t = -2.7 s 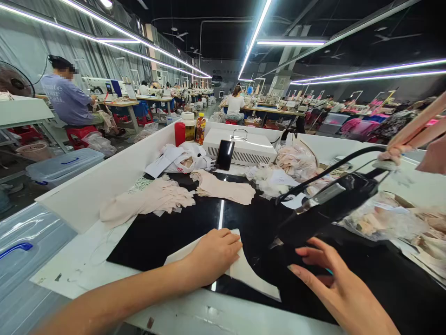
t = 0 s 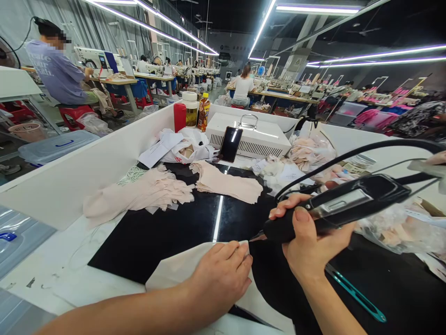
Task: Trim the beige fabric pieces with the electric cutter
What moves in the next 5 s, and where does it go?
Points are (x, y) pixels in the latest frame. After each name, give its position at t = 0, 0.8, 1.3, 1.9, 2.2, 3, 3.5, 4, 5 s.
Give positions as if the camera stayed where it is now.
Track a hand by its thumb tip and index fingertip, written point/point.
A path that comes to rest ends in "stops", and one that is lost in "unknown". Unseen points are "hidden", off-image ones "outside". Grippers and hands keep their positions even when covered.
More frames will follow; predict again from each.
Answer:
black electric cutter: (337, 207) (330, 208) (319, 206) (349, 210) (395, 255) (368, 260) (366, 257) (378, 261) (369, 261)
beige fabric piece: (213, 279) (212, 279) (212, 280) (209, 260) (202, 254) (199, 249) stops
left hand: (252, 273)/(249, 256) (252, 270)/(249, 256) (252, 271)/(248, 254) (236, 250)/(237, 240) (251, 280)/(251, 283) (259, 284)/(252, 296) (263, 285)/(252, 288) (262, 285)/(248, 290) (263, 289)/(252, 291)
right hand: (290, 200)/(321, 190) (283, 203)/(318, 188) (277, 202)/(308, 188) (294, 209)/(327, 198) (327, 244)/(358, 228) (313, 250)/(351, 244) (311, 249)/(344, 253) (318, 250)/(357, 247) (309, 251)/(348, 245)

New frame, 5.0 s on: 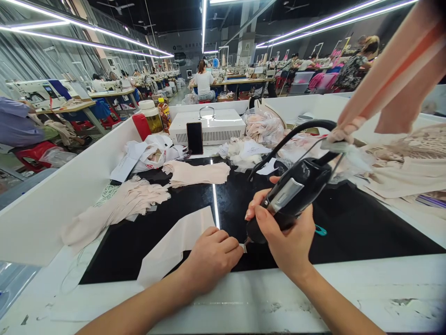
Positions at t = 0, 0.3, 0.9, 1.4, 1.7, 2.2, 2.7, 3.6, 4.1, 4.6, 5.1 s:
black electric cutter: (291, 195) (303, 199) (301, 203) (304, 201) (306, 203) (307, 193) (278, 190) (292, 192) (283, 198) (297, 200) (297, 183)
beige fabric piece: (185, 237) (185, 238) (185, 238) (186, 238) (189, 240) (191, 241) (194, 243) (192, 243) (192, 243) (192, 242) (207, 235)
left hand: (242, 249)/(237, 255) (242, 248)/(236, 256) (243, 248)/(236, 256) (232, 248)/(229, 253) (224, 245)/(223, 250) (227, 247)/(225, 251) (224, 247)/(225, 251) (226, 247)/(224, 252) (227, 247)/(225, 252) (227, 247)/(224, 253) (207, 232)/(211, 235)
right hand: (250, 203)/(272, 188) (256, 206)/(280, 184) (256, 208)/(279, 186) (257, 211)/(283, 188) (261, 210)/(285, 189) (263, 201)/(285, 182) (239, 198)/(260, 181) (253, 200)/(272, 184) (246, 204)/(264, 186) (254, 206)/(272, 188) (261, 187)/(279, 180)

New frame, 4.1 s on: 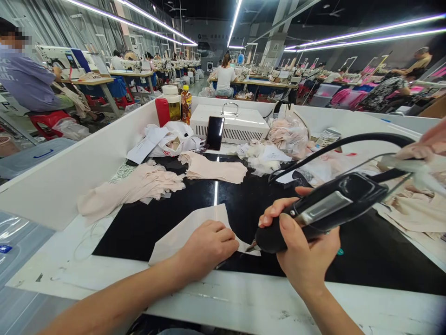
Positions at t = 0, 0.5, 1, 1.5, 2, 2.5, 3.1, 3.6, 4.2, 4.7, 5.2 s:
black electric cutter: (325, 209) (341, 214) (335, 197) (310, 192) (298, 187) (291, 187) (291, 185) (291, 185) (294, 181) (291, 178) (293, 187)
beige fabric piece: (199, 234) (200, 234) (218, 230) (215, 252) (211, 247) (210, 248) stops
left hand: (234, 246)/(231, 250) (235, 245)/(231, 251) (219, 228)/(221, 231) (216, 237)/(219, 243) (232, 251)/(243, 226) (229, 251)/(236, 228) (227, 251)/(233, 228) stops
right hand: (279, 208)/(299, 193) (287, 212)/(309, 197) (291, 194)/(313, 190) (277, 189)/(295, 184) (268, 188)/(283, 183) (263, 188)/(277, 186) (261, 187)/(276, 185) (261, 188)/(277, 186) (264, 181)/(280, 180) (260, 183)/(277, 184) (261, 190)/(276, 187)

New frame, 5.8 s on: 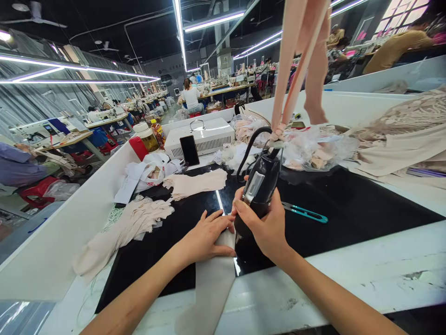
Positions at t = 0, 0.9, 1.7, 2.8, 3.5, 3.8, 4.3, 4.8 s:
beige fabric piece: (215, 268) (217, 269) (216, 270) (216, 272) (216, 272) (223, 265) (229, 237) (214, 258)
left hand: (235, 260)/(240, 229) (237, 259)/(240, 227) (236, 258)/(239, 226) (235, 257)/(231, 248) (236, 265)/(237, 246) (239, 257)/(236, 247) (243, 256)/(231, 255) (218, 260)/(222, 262)

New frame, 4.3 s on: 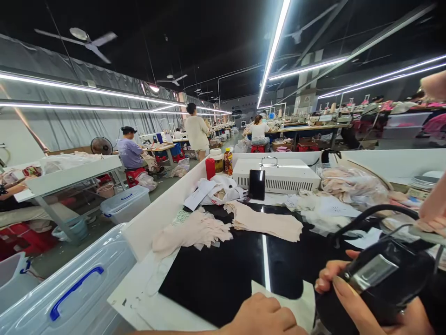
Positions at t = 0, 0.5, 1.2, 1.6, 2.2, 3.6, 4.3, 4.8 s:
black electric cutter: (384, 276) (389, 277) (417, 288) (380, 250) (332, 227) (351, 241) (378, 254) (358, 255)
beige fabric piece: (287, 307) (268, 321) (267, 326) (267, 328) (268, 327) (265, 333) (260, 329) (260, 327)
left hand: outside (274, 328)/(278, 334) (272, 290)/(280, 299) (275, 296)/(281, 299) (273, 293)/(282, 299) (273, 305)/(282, 307) (290, 323)/(293, 326) (283, 321)/(295, 325)

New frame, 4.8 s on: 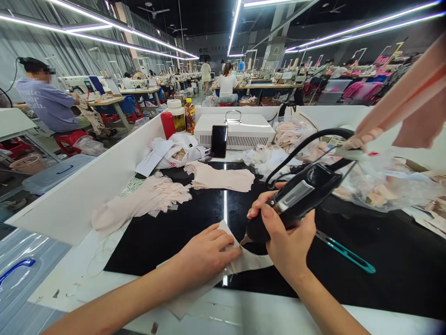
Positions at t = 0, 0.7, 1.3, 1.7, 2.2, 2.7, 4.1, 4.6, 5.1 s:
black electric cutter: (295, 199) (313, 204) (376, 221) hidden hidden (355, 221) hidden (367, 196) (367, 196)
beige fabric piece: (213, 263) (211, 259) (206, 255) (204, 254) (203, 254) (202, 255) (208, 241) (227, 238) (219, 193)
left hand: (230, 254)/(238, 253) (231, 255)/(240, 257) (240, 259)/(246, 261) (244, 261)/(251, 262) (253, 270)/(251, 262) (250, 272)/(254, 258) (243, 244)/(237, 245) (238, 217)/(239, 216) (197, 166)/(201, 161)
right hand: (259, 202)/(278, 191) (262, 205)/(283, 193) (296, 209)/(320, 199) (303, 222)/(330, 210) (305, 220)/(330, 207) (278, 214)/(305, 201) unknown

